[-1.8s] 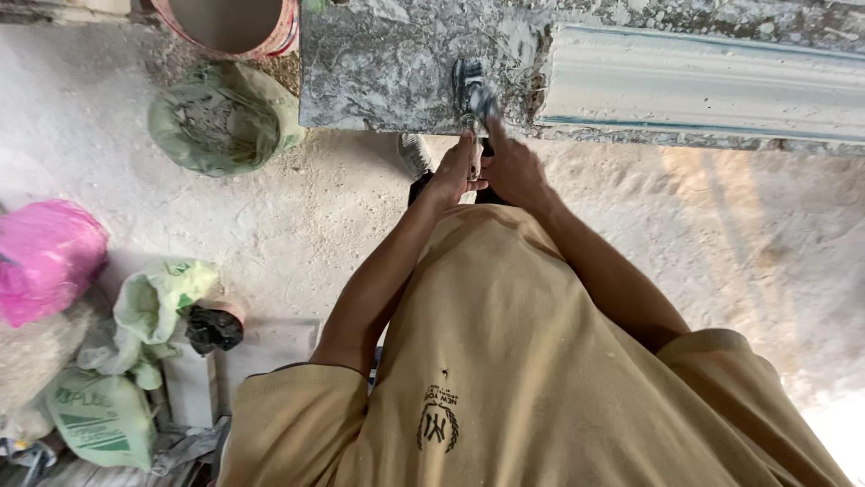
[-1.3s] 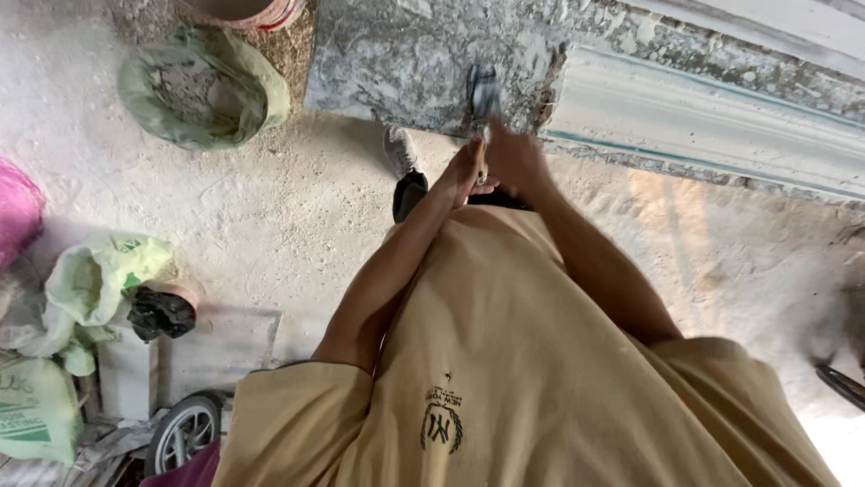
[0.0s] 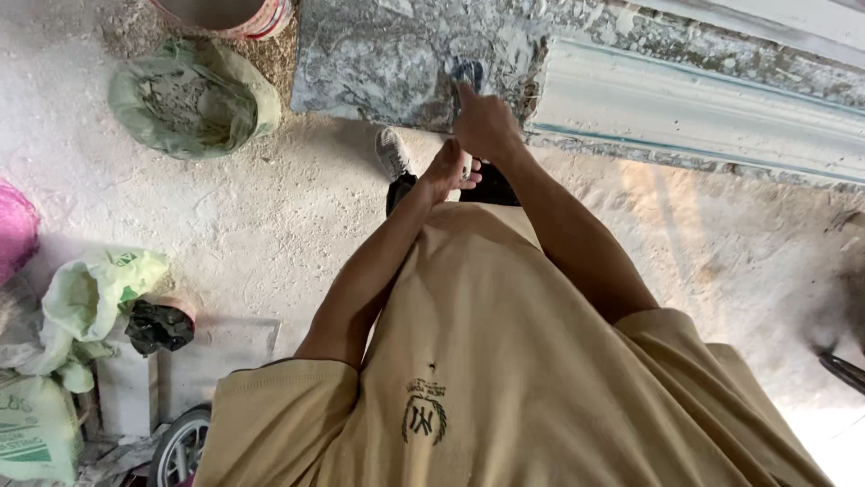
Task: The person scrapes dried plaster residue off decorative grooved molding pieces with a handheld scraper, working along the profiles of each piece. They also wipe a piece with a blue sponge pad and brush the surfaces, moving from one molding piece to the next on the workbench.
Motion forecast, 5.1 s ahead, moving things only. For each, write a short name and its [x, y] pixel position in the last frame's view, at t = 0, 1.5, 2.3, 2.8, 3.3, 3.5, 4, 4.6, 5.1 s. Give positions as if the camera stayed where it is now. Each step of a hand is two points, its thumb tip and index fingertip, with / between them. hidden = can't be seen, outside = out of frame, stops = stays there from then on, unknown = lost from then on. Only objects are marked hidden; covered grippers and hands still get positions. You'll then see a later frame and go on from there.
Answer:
dark-bladed scraper with plaster-covered grey handle: [466, 146] [394, 78] [382, 50] [293, 168] [279, 144] [257, 144] [265, 138] [424, 58] [503, 41]
scraper with red-tipped wooden handle: [468, 84] [435, 83] [425, 59] [286, 30] [293, 42] [296, 47] [356, 71] [590, 82] outside
left hand: [466, 127]/[474, 139] [392, 66]/[352, 63] [383, 32]/[332, 25] [286, 177]/[308, 209] [277, 173]/[297, 181] [257, 172]/[283, 177] [271, 174]/[288, 179] [408, 84]/[417, 72] [508, 63]/[500, 68]
right hand: [468, 136]/[466, 102] [456, 124]/[431, 93] [456, 82]/[429, 62] [305, 39]/[294, 23] outside [321, 47]/[319, 20] [361, 103]/[351, 70] [568, 125]/[571, 113] outside

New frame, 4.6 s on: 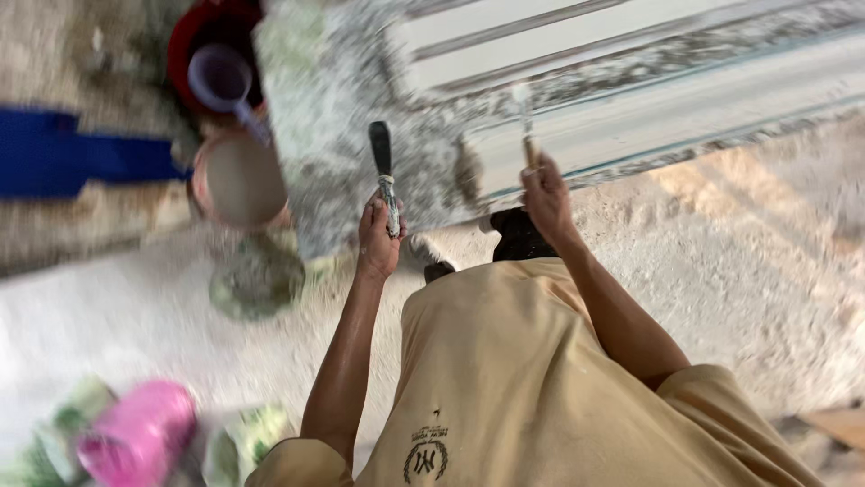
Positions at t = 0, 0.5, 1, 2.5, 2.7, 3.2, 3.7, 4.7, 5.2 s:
dark-bladed scraper with plaster-covered grey handle: [385, 179] [438, 140] [487, 128] [580, 105] [678, 74] [615, 99] [473, 135] [506, 126] [681, 73]
scraper with red-tipped wooden handle: [527, 133] outside hidden hidden hidden hidden hidden hidden hidden
left hand: [380, 202]/[386, 190] [448, 153]/[446, 158] [515, 153]/[493, 150] [403, 116]/[376, 124] [410, 120]/[389, 121] [476, 193]/[461, 179] [488, 191]/[473, 174] [515, 185]/[490, 166] [674, 127]/[647, 105]
right hand: [526, 172]/[527, 162] outside outside [603, 120]/[586, 100] [695, 85]/[686, 72] [637, 102]/[621, 98] [509, 126]/[503, 122] [537, 139]/[527, 126] [712, 89]/[702, 78]

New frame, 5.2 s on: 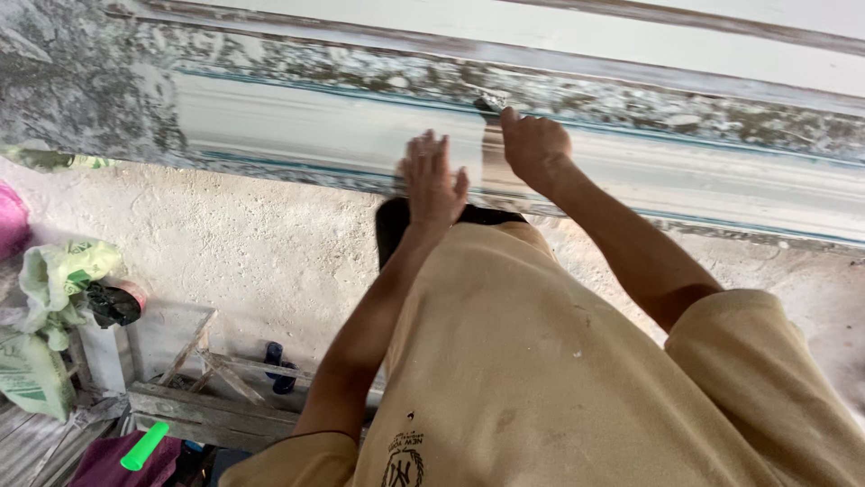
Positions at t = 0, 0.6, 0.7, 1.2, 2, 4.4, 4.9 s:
dark-bladed scraper with plaster-covered grey handle: [497, 110] [744, 125] [786, 134] outside outside outside outside
left hand: [462, 166]/[440, 131] [689, 185]/[675, 150] [727, 193]/[717, 157] outside outside outside outside
right hand: [516, 143]/[517, 126] [763, 157]/[760, 128] [811, 163]/[809, 140] outside outside outside unknown

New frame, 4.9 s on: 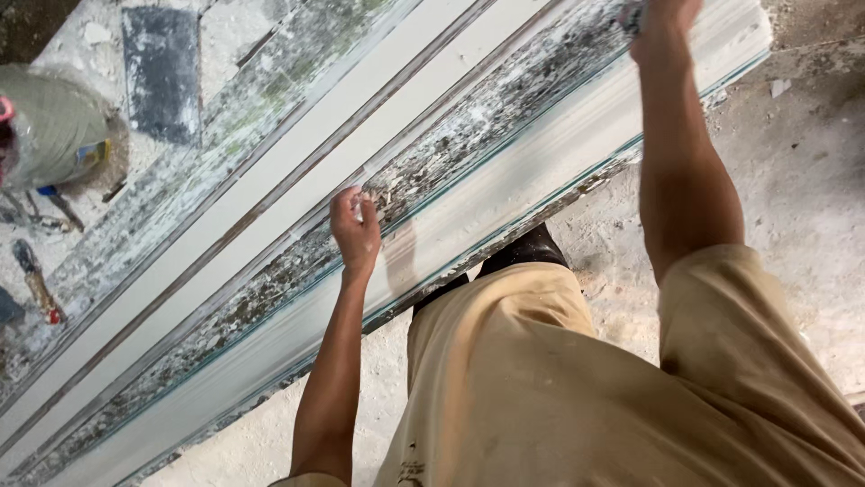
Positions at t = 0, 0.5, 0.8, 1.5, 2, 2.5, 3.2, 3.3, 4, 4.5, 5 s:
dark-bladed scraper with plaster-covered grey handle: [578, 76] [654, 6] [506, 115] outside outside outside outside outside outside outside outside
left hand: [368, 191]/[358, 181] [394, 118]/[325, 99] [404, 124]/[326, 105] [395, 131]/[320, 113] [393, 135]/[320, 117] [394, 139]/[322, 117] [395, 141]/[328, 119] [396, 139]/[329, 117] [396, 131]/[326, 109] [404, 146]/[336, 125] [410, 150]/[344, 129]

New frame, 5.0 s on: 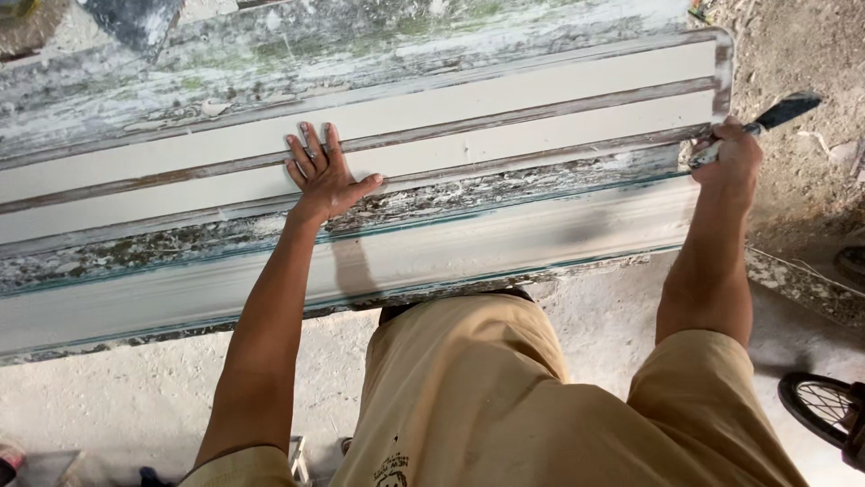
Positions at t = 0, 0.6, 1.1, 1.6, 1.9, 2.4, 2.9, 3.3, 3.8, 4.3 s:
dark-bladed scraper with plaster-covered grey handle: [755, 127] [586, 21] [446, 112] [481, 144] [480, 160] [485, 168] [262, 129] [91, 146] [159, 135] [333, 84]
left hand: [382, 181]/[327, 126] [395, 175]/[343, 120] [376, 160]/[341, 116] [200, 123]/[171, 110] [210, 122]/[180, 118] [229, 148]/[193, 129] [265, 183]/[245, 138] [81, 164]/[90, 145] [148, 148]/[158, 129] [317, 95]/[321, 82]
right hand: [717, 115]/[717, 107] [593, 40]/[593, 40] [438, 153]/[453, 123] [480, 175]/[492, 141] [485, 171]/[492, 152] [486, 180]/[502, 163] [245, 155]/[255, 143] [350, 256]/[363, 231] [352, 269]/[363, 248] [343, 268]/[357, 248]

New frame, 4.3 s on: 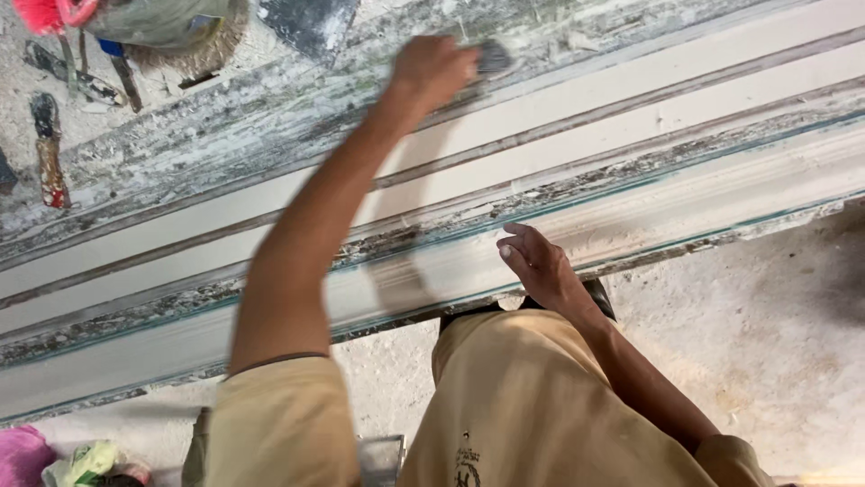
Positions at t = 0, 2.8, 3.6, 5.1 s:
dark-bladed scraper with plaster-covered grey handle: [480, 61] outside [581, 25] outside
left hand: [464, 75]/[465, 62] outside [512, 138]/[458, 113] outside
right hand: [510, 250]/[513, 229] [723, 204]/[707, 194] [586, 51]/[579, 42] outside

